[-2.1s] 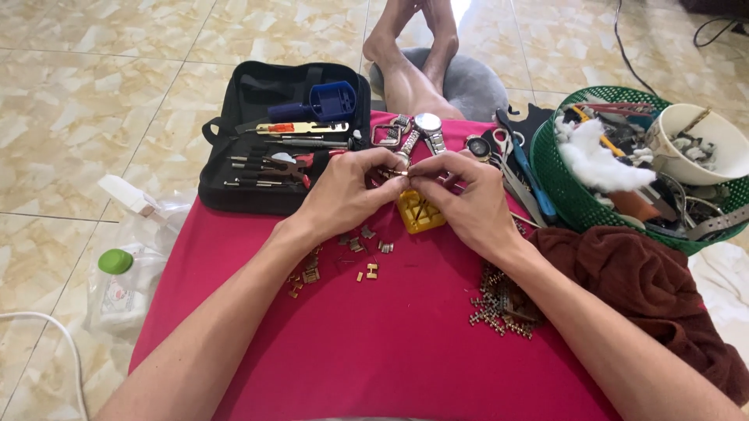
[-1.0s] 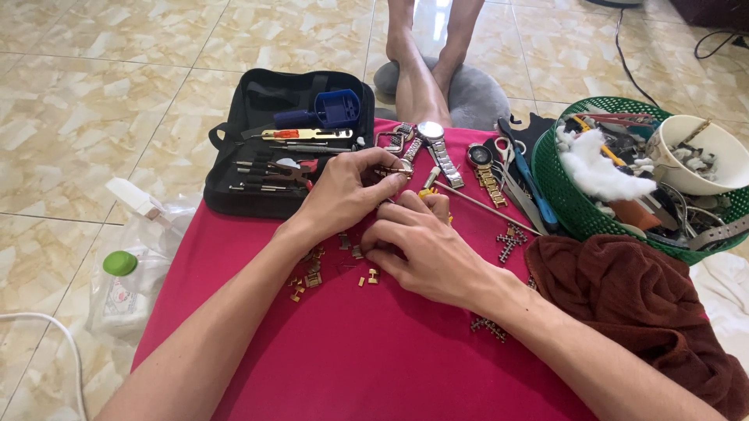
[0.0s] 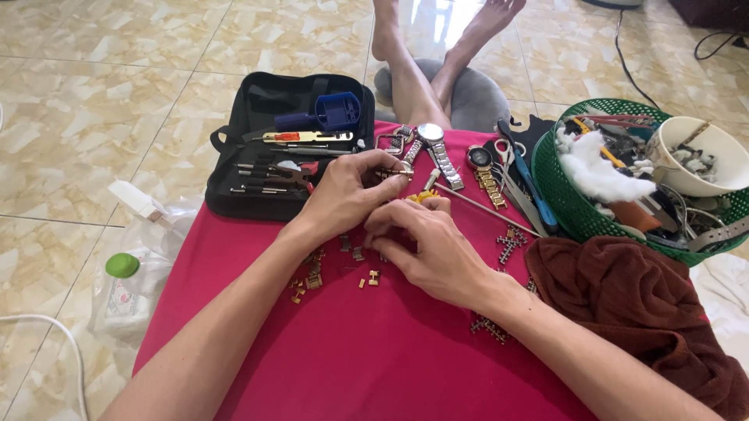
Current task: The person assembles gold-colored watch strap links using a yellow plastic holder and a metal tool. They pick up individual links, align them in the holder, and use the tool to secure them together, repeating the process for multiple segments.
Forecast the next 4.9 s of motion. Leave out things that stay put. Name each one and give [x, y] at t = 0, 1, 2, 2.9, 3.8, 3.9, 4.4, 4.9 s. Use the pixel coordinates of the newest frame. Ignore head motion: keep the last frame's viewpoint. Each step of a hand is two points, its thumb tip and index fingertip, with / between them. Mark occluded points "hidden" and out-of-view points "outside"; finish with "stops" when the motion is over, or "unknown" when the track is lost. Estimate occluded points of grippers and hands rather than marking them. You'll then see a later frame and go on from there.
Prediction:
gold watch strap segment: [398, 172] [404, 181] [399, 173] [404, 184] stops
left hand: [401, 182]/[404, 171] [413, 190]/[416, 179] [405, 183]/[408, 172] [410, 193]/[415, 181] [416, 195]/[416, 187] stops
right hand: [377, 246]/[365, 228] [434, 178]/[426, 170] [412, 199]/[414, 183] [431, 181]/[438, 163] [423, 186]/[432, 162] [423, 187]/[432, 162] [422, 189]/[423, 177] [427, 190]/[420, 173]

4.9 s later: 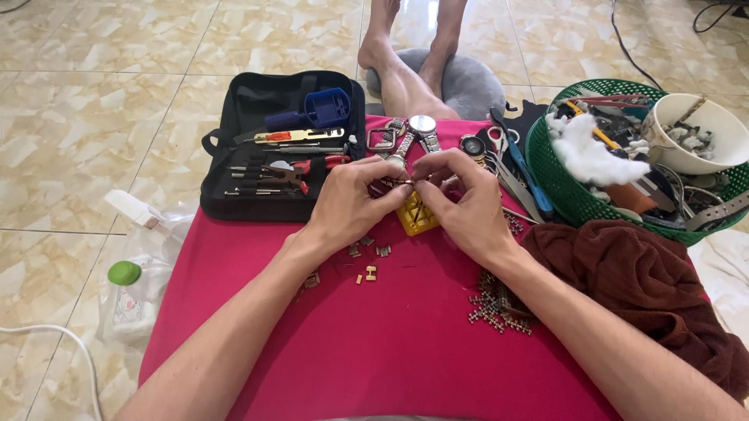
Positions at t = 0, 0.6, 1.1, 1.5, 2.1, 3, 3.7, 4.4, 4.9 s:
gold watch strap segment: [397, 182] [398, 181] [396, 180] [402, 183] [403, 186] [402, 186] [384, 182] [387, 168] [392, 169]
yellow plastic strap holder: [418, 214] [418, 214] [418, 214] [418, 214] [418, 214] [418, 214] [419, 213] [411, 197] [411, 197]
small metal watch hammer: [515, 214] [515, 214] [515, 214] [515, 214] [437, 181] [443, 178] [427, 187] [432, 177] [439, 161]
left hand: [407, 189]/[410, 182] [409, 188]/[411, 179] [409, 187]/[411, 180] [411, 191]/[412, 182] [412, 192]/[413, 184] [412, 193]/[415, 182] [402, 184]/[405, 173] [399, 172]/[400, 163] [400, 175]/[402, 164]
right hand: [419, 183]/[411, 166] [419, 186]/[416, 172] [422, 187]/[409, 178] [449, 170]/[437, 158] [445, 183]/[444, 177] [447, 181]/[437, 172] [432, 235]/[419, 183] [446, 189]/[437, 173] [459, 173]/[444, 158]

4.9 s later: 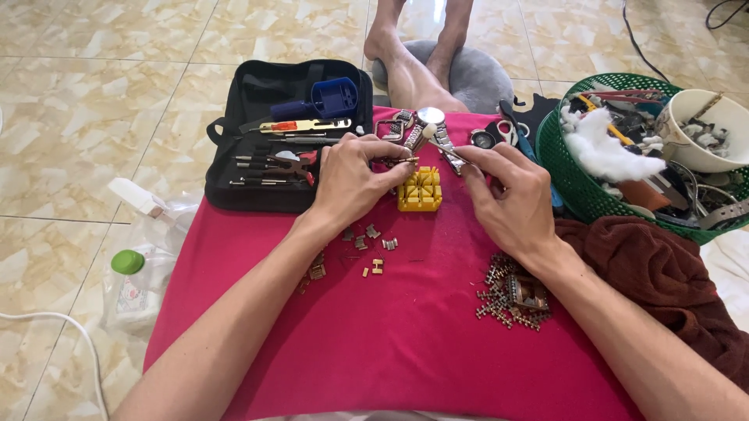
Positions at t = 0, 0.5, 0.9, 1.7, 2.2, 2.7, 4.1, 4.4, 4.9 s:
small metal watch hammer: [449, 153] [445, 155] [447, 154] [445, 156] [442, 159] [446, 158] [509, 205] stops
left hand: [409, 166]/[410, 156] [408, 166]/[409, 156] [407, 168]/[410, 156] [409, 168]/[410, 156] [409, 168]/[408, 156] [404, 161]/[411, 155] [407, 164]/[409, 147] [404, 163]/[407, 137] [403, 166]/[409, 137]
right hand: [469, 166]/[455, 150] [465, 167]/[450, 152] [464, 168]/[450, 160] [467, 167]/[450, 155] [461, 172]/[447, 159] [467, 170]/[468, 147] [415, 171]/[408, 147] [420, 165]/[413, 157] [423, 159]/[416, 154]

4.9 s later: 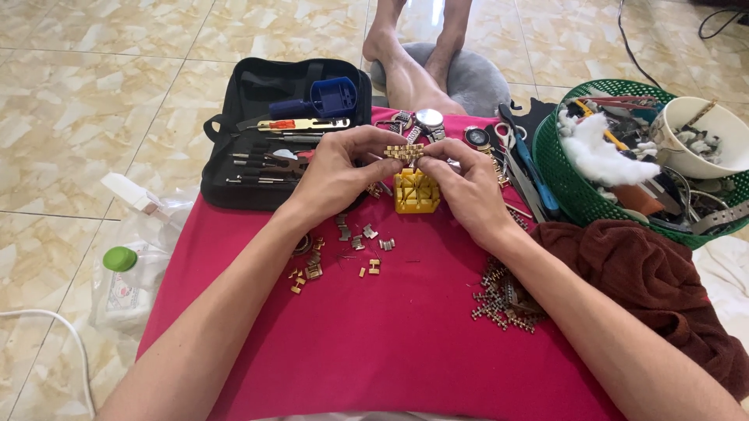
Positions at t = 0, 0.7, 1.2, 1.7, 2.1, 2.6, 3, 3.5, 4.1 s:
gold watch strap segment: [404, 152] [379, 140] [372, 141] [368, 143] [372, 157] [369, 168] hidden hidden hidden
short gold strap link piece: [374, 189] [374, 189] [369, 189] [391, 169] [403, 166] [402, 168] hidden hidden hidden
left hand: [402, 168]/[409, 138] [377, 149]/[390, 124] [371, 152]/[383, 126] [374, 153]/[383, 130] [376, 170]/[387, 152] [378, 175]/[384, 151] [393, 175]/[398, 166] [388, 167]/[395, 161] [378, 158]/[388, 148]
right hand: [422, 161]/[415, 155] [386, 196]/[388, 185] [371, 200]/[371, 180] [389, 180]/[388, 158] [399, 175]/[397, 156] [400, 178]/[394, 157] [391, 184]/[383, 163] [370, 256]/[373, 248] [316, 247]/[321, 234]

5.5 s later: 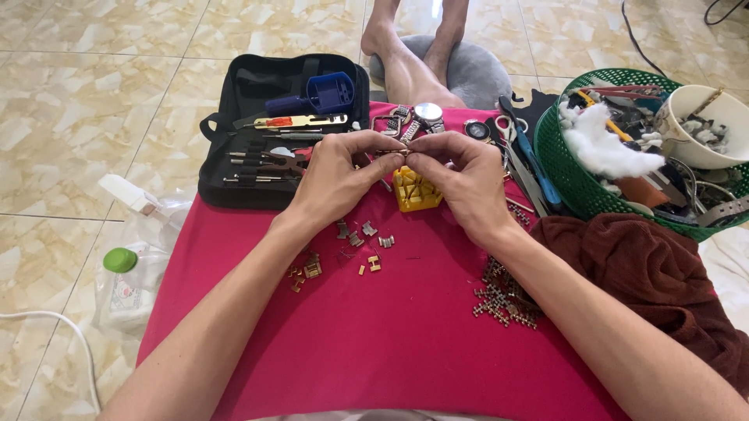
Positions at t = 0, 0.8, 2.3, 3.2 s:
gold watch strap segment: [396, 152] [380, 149] [380, 150] [397, 164]
left hand: [402, 158]/[406, 144] [383, 153]/[390, 145] [383, 153]/[388, 145] [402, 167]/[405, 161]
right hand: [406, 158]/[406, 142] [373, 221]/[365, 216] [383, 218]/[392, 210] [421, 160]/[419, 156]

